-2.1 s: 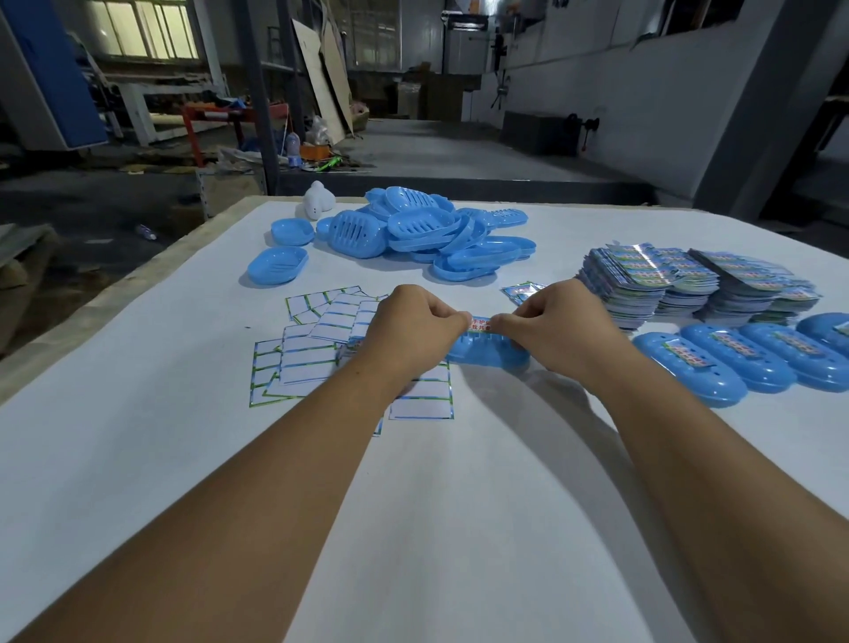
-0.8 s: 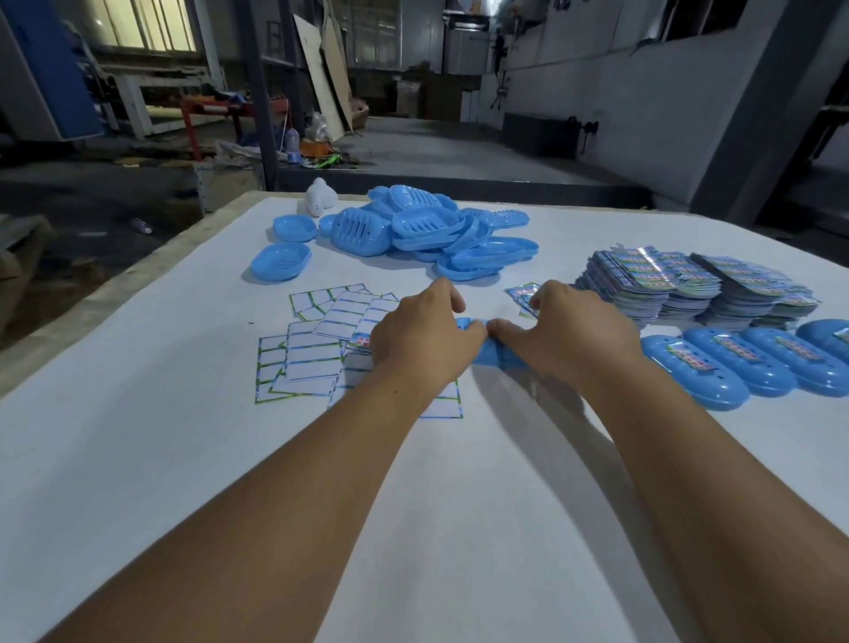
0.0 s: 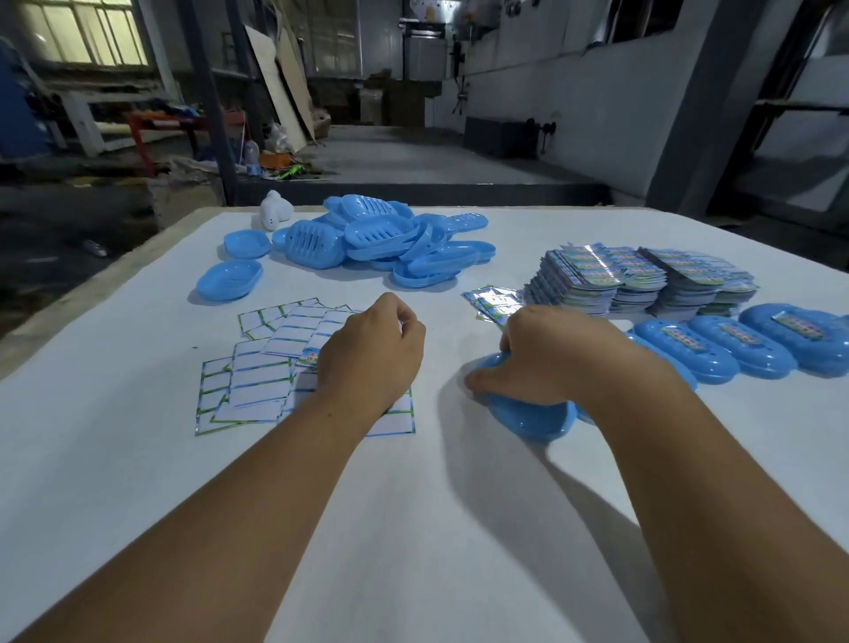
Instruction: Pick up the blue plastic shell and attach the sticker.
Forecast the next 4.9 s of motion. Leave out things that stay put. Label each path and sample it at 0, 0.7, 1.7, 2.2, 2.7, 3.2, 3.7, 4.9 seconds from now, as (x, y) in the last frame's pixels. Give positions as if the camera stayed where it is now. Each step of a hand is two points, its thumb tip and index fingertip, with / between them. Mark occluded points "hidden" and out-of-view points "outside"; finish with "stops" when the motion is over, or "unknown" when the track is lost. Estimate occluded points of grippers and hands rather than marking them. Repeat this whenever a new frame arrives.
blue plastic shell: (528, 400) (583, 395) hidden hidden hidden hidden hidden (603, 375)
blue plastic shell: (379, 231) (379, 231) (368, 228) (435, 310) (436, 342) (429, 352) (431, 359) (431, 359)
nearly empty white sticker sheet: (322, 337) (322, 337) (322, 337) (337, 332) (352, 327) (344, 326) (401, 294) (416, 281)
small colorful sticker: (316, 359) (316, 359) (316, 359) (327, 360) (337, 361) (347, 362) (411, 334) (421, 332)
left hand: (406, 317)/(407, 321) (410, 318)/(407, 322) (360, 233)/(361, 232) (392, 298)/(410, 296) (350, 318)/(319, 309) (338, 336)/(312, 304) (400, 289)/(399, 295) (418, 316)/(410, 294)
right hand: (468, 372)/(521, 367) (532, 362)/(507, 328) (469, 355)/(457, 326) (427, 354)/(426, 266) (420, 362)/(430, 315) (418, 372)/(426, 321) (427, 318)/(428, 290) (423, 317)/(426, 331)

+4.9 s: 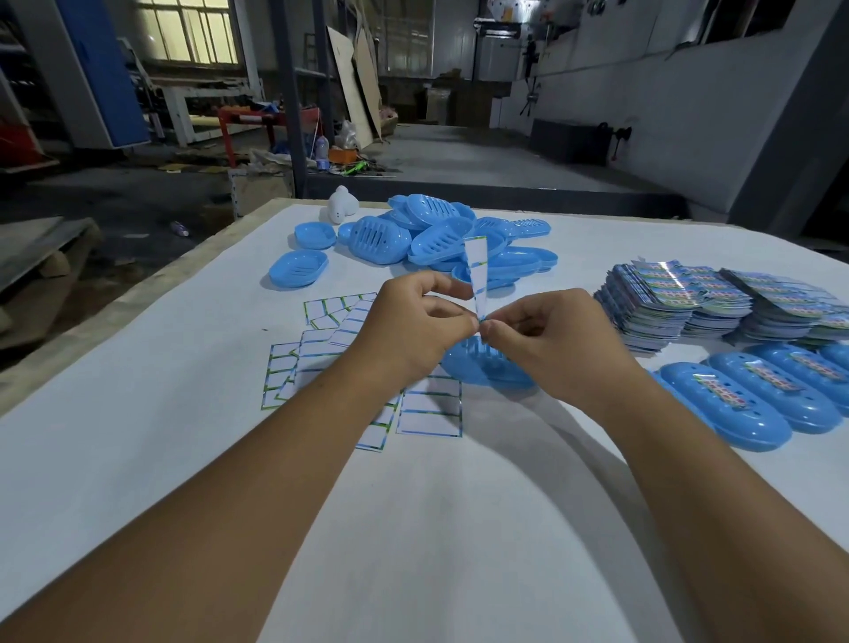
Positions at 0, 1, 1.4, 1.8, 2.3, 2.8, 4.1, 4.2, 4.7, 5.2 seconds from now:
nearly empty white sticker sheet: (478, 285) (474, 274) (476, 274) (483, 274) (481, 275) (486, 275) (505, 257) (504, 257) (491, 270) (510, 268)
small colorful sticker: (479, 337) hidden hidden hidden hidden hidden hidden hidden (474, 313) hidden
left hand: (478, 321)/(472, 298) (476, 303)/(472, 312) (481, 308)/(478, 310) (486, 309)/(485, 312) (486, 311)/(485, 313) (488, 311)/(488, 315) (484, 300)/(487, 303) (482, 301)/(487, 304) (460, 302)/(467, 317) (416, 288)/(415, 304)
right hand: (482, 322)/(485, 336) (485, 322)/(484, 340) (484, 317)/(485, 343) (481, 315)/(490, 347) (480, 314)/(484, 345) (490, 319)/(490, 346) (491, 301)/(481, 315) (493, 300)/(483, 316) (497, 301)/(490, 322) (538, 308)/(520, 326)

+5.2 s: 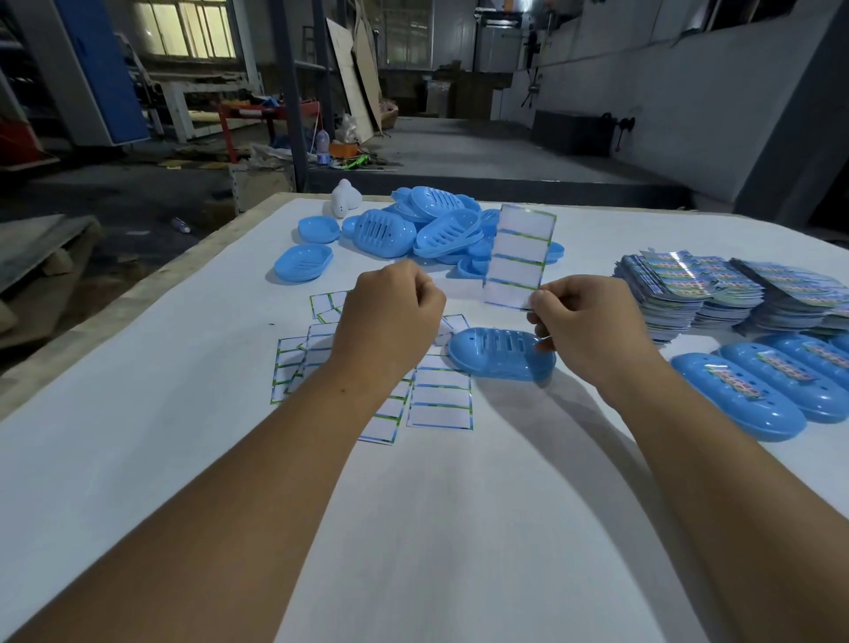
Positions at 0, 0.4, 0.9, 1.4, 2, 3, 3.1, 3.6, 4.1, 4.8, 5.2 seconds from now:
blue plastic shell: (500, 354) (500, 354) (500, 354) (500, 354) (500, 354) (500, 354) (500, 354) (509, 362) (517, 364) (506, 356) (516, 350)
nearly empty white sticker sheet: (519, 259) (448, 308) (431, 340) hidden hidden hidden hidden hidden hidden hidden hidden
small colorful sticker: hidden hidden hidden (457, 307) (470, 313) (497, 310) (498, 319) (500, 339) hidden hidden (514, 341)
left hand: (423, 280)/(423, 297) (401, 260)/(398, 274) (371, 253)/(367, 257) (457, 291)/(445, 257) (502, 311)/(473, 265) (474, 302)/(469, 322) (484, 310)/(477, 332) (486, 329)/(472, 350) (496, 329)/(468, 340) (494, 320)/(464, 315) (472, 305)/(458, 318)
right hand: (547, 299)/(529, 318) (465, 341)/(476, 370) (448, 364)/(458, 388) (470, 300)/(460, 316) (492, 307)/(503, 318) (510, 296)/(524, 325) (510, 307)/(536, 335) (512, 333)/(541, 351) (513, 335)/(536, 354) (502, 325)/(514, 300) (483, 351)/(502, 307)

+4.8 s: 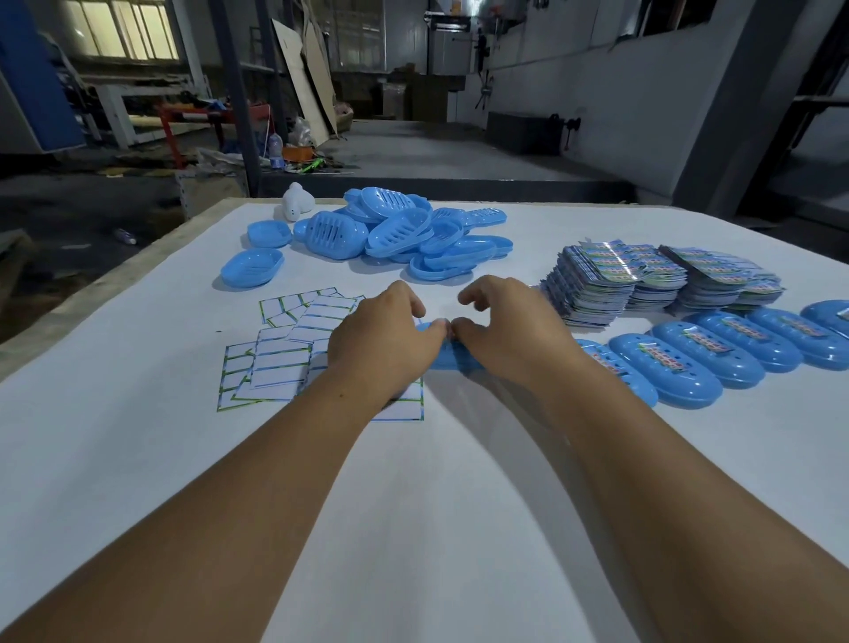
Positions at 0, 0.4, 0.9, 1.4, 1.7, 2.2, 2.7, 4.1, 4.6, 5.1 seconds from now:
blue plastic shell: (451, 347) (464, 343) (536, 375) (599, 361) (608, 364) (623, 369) stops
blue plastic shell: (399, 232) (399, 232) (399, 232) (399, 232) (399, 232) (399, 232) (400, 224) (415, 312) (438, 336) (441, 341)
small colorful sticker: hidden (461, 333) (515, 365) (552, 363) (574, 361) (609, 359) stops
left hand: (442, 314)/(413, 311) (420, 301)/(408, 315) (427, 308)/(413, 317) (428, 310)/(412, 320) (428, 313)/(414, 318) (385, 254)/(380, 255) (400, 242)/(395, 255) (376, 268)/(398, 290) (448, 368)/(435, 313) (452, 355)/(436, 316)
right hand: (450, 318)/(461, 294) (432, 344)/(450, 301) (491, 366)/(527, 346) (572, 354)/(579, 333) (528, 330)/(533, 308) (471, 306)/(470, 291) (455, 299)/(456, 284) (425, 349)/(434, 279) (475, 342)/(478, 300) (533, 321)/(538, 327)

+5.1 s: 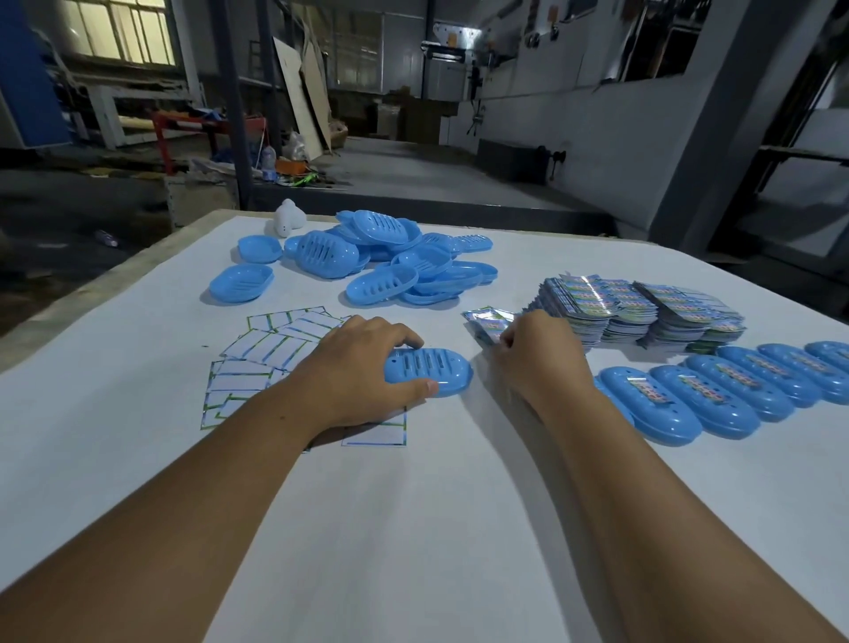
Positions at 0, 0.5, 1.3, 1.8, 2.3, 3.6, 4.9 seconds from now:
blue plastic shell: (427, 371) (402, 376) stops
colorful sticker sheet: (492, 325) (407, 321) (436, 352) (443, 366) (448, 378) (343, 366) (293, 367)
small colorful sticker: hidden hidden (434, 313) (434, 325) (435, 333) (454, 328) (431, 315)
left hand: (436, 380)/(422, 341) (409, 300)/(409, 339) (407, 312)/(412, 333) (422, 331)/(427, 338) (426, 336)/(434, 341) (333, 300)/(311, 326) (427, 301)/(433, 320)
right hand: (514, 349)/(519, 355) (434, 328)/(428, 340) (451, 311)/(470, 311) (435, 321)/(430, 342) (441, 335)/(441, 359) (473, 327)/(465, 349) (436, 314)/(444, 347)

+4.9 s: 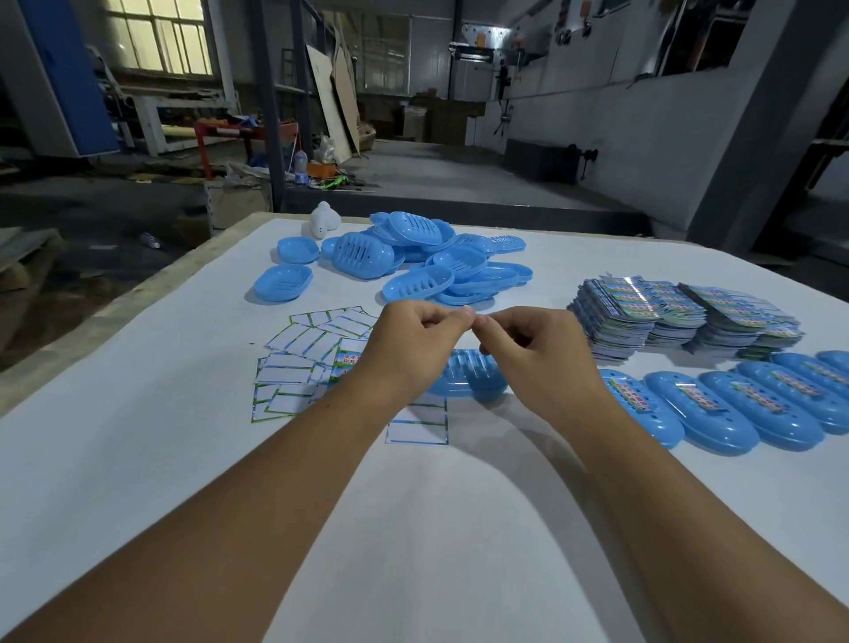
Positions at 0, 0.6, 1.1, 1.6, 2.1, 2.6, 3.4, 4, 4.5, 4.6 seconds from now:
blue plastic shell: (464, 374) (464, 374) (463, 380) (467, 385) (468, 384) (474, 375) (595, 401) hidden hidden hidden
small colorful sticker: (474, 316) (475, 330) (461, 359) (461, 360) (460, 360) (460, 360) hidden hidden hidden hidden
left hand: (470, 302)/(475, 321) (468, 316)/(455, 337) (443, 351)/(427, 371) (456, 349)/(426, 359) (452, 340)/(423, 344) (417, 323)/(404, 336) (435, 340)/(416, 353) (418, 315)/(405, 322) (406, 298)/(403, 296) (407, 295)/(404, 294)
right hand: (479, 314)/(485, 348) (489, 321)/(504, 351) (473, 348)/(493, 374) (474, 353)/(496, 377) (474, 350)/(507, 371) (436, 378)/(450, 331) (544, 383)/(570, 376) (534, 357)/(523, 340) (506, 353)/(495, 338) (505, 353)/(494, 338)

